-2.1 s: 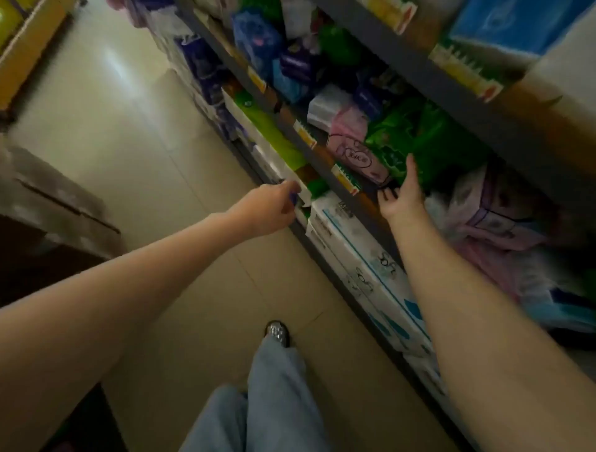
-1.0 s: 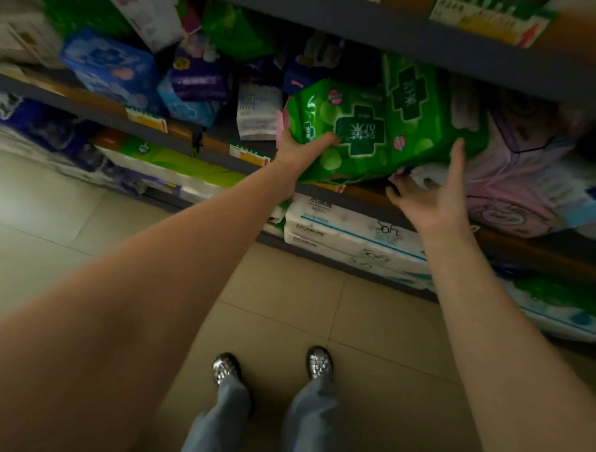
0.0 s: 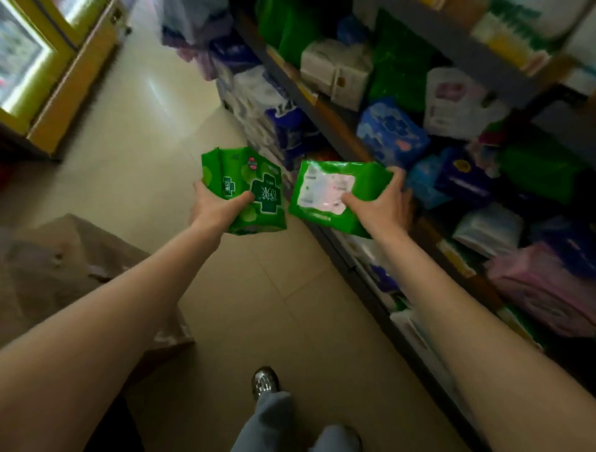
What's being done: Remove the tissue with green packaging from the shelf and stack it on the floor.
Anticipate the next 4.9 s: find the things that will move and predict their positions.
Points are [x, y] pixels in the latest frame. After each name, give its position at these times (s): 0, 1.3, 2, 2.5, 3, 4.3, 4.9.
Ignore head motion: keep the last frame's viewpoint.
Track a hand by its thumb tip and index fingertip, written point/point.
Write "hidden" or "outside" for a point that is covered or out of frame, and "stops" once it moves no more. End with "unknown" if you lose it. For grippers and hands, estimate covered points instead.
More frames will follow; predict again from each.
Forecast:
green tissue pack: [245, 190] [140, 105] [185, 160] [192, 167] [248, 185] [250, 180] [250, 180]
green tissue pack: [340, 196] [176, 103] [223, 156] stops
green tissue pack: hidden outside hidden hidden hidden [262, 2] [255, 0]
left hand: [250, 191]/[216, 184] [141, 96]/[143, 106] [182, 158]/[173, 158] [185, 163]/[188, 167] [200, 185]/[200, 190] [233, 35]/[235, 23] outside/[253, 18]
right hand: [342, 193]/[386, 171] [166, 70]/[172, 92] [215, 148]/[226, 144] [209, 149]/[219, 146] [236, 178]/[239, 170] [263, 5]/outside outside

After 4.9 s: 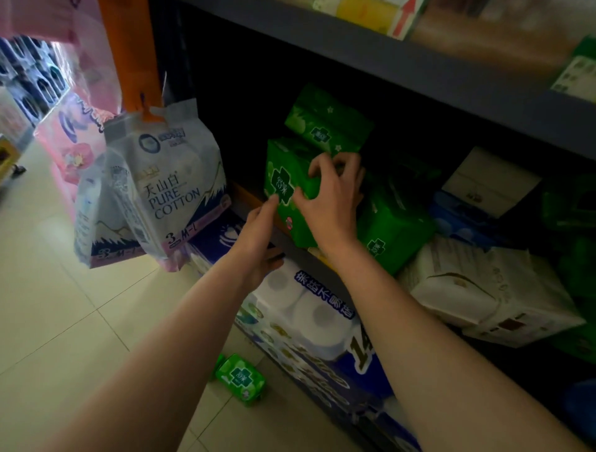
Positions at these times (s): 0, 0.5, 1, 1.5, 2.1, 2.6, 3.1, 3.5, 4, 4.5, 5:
green tissue pack: [293, 189] [274, 239] [185, 390] outside [158, 377] [167, 365] stops
green tissue pack: [393, 226] [382, 227] [292, 316] [193, 430] [198, 334] [194, 339] stops
green tissue pack: hidden outside outside outside outside outside outside outside outside [578, 309] outside
left hand: [281, 191]/[282, 210] [281, 238]/[284, 245] [167, 429]/[202, 396] outside/[87, 451] [160, 383]/[144, 381] [164, 402]/[149, 389] [147, 363]/[148, 335] [328, 393]/[330, 351] [590, 433]/[585, 379] [573, 388]/[577, 322] outside
right hand: [296, 186]/[312, 176] [370, 225]/[411, 194] [302, 372]/[331, 308] [200, 438]/[215, 409] [206, 370]/[212, 350] [202, 373]/[205, 348] [223, 360]/[225, 329] [416, 423]/[413, 366] outside outside outside

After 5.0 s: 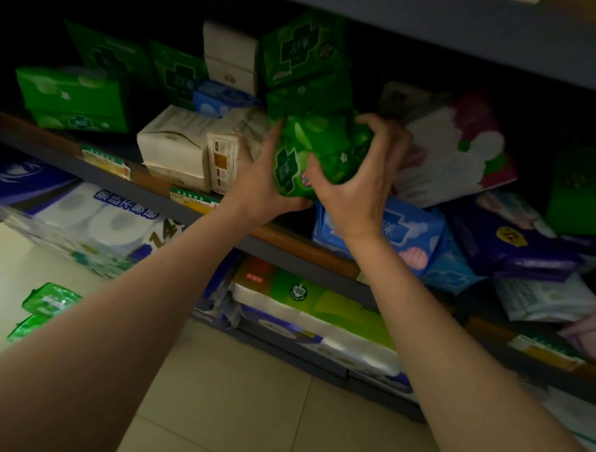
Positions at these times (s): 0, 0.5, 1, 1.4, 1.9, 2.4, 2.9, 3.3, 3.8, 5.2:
green tissue pack: [321, 154] [305, 149] [419, 203] [447, 213] [448, 211] [317, 268] [63, 450] outside outside [20, 323]
green tissue pack: [573, 191] [573, 191] [573, 191] [588, 173] outside [535, 292] [182, 420] [106, 443] [53, 385] [67, 387]
white and magenta pack: [452, 152] [410, 155] stops
left hand: [312, 197]/[278, 116] [291, 182]/[257, 117] [448, 276]/[371, 194] [488, 273]/[439, 243] [521, 279]/[446, 243] [355, 371]/[327, 341] outside outside outside [29, 405]/[17, 385]
right hand: [310, 156]/[355, 126] [360, 229]/[362, 185] [544, 251]/outside [561, 216]/outside outside [554, 359]/[574, 343] [189, 438]/[224, 380] [106, 443]/[130, 400] [73, 384]/[85, 361] [74, 395]/[74, 366]

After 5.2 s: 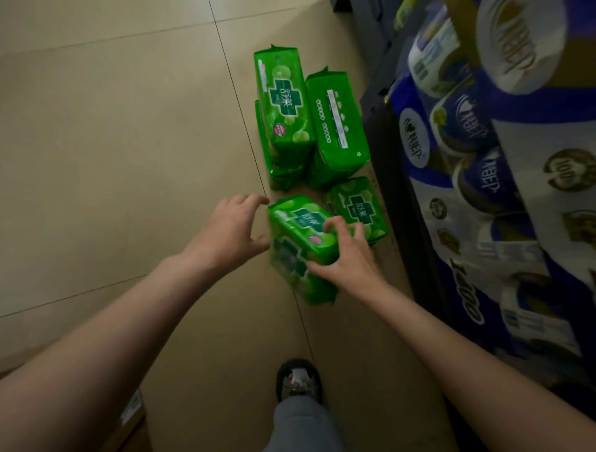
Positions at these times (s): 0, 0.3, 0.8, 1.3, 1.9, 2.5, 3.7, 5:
green tissue pack: [304, 247] [312, 221] [303, 225] stops
left hand: [269, 236]/[268, 194] [238, 262]/[235, 240] [278, 277]/[273, 239] unknown
right hand: [304, 264]/[320, 225] [311, 255]/[325, 227] [368, 273]/[377, 235] unknown

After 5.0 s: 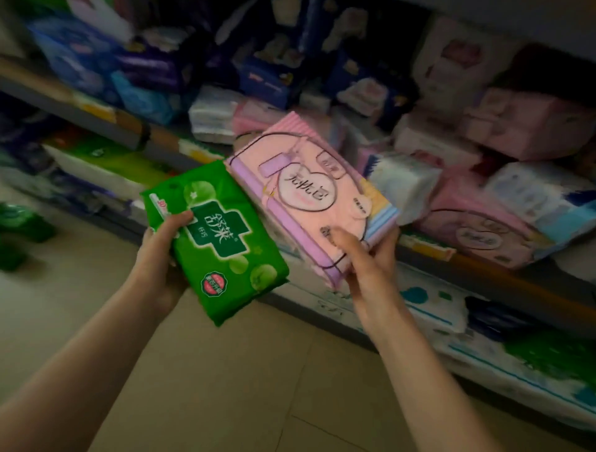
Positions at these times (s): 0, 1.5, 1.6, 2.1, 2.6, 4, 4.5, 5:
green tissue pack: [216, 240] [40, 268] [44, 268] [48, 253] [60, 236] outside outside outside
pink tissue pack: [312, 194] [173, 273] [179, 275] [185, 285] stops
left hand: [196, 216]/[197, 211] [11, 257]/[5, 258] [17, 258]/[14, 259] [1, 251]/[8, 254] outside outside outside outside
right hand: [329, 233]/[360, 204] [136, 278]/[149, 262] [145, 279]/[155, 267] [38, 250]/[58, 244] [45, 243]/[57, 228] outside outside outside

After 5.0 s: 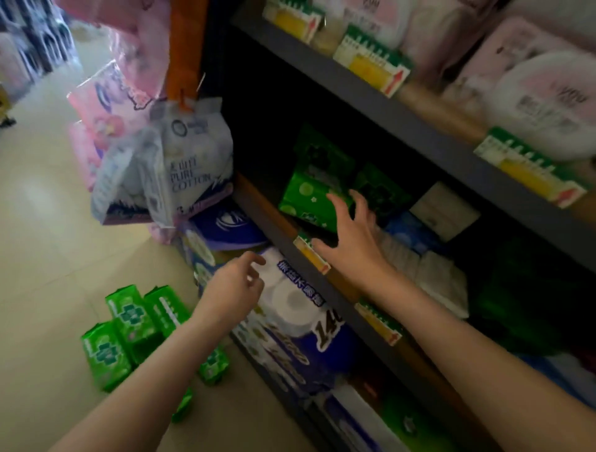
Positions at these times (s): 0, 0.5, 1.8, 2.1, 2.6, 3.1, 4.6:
green tissue pack: [315, 199] [293, 182] outside outside outside outside outside
beige tissue pack: [443, 284] [443, 284] [409, 446] outside outside outside [221, 450]
left hand: [260, 273]/[266, 257] [232, 239]/[234, 231] outside outside [137, 450]/outside outside/[150, 438] outside
right hand: [312, 235]/[330, 189] [300, 219]/[302, 165] outside/[419, 415] outside outside/[228, 437] outside/[219, 419] outside/[226, 425]

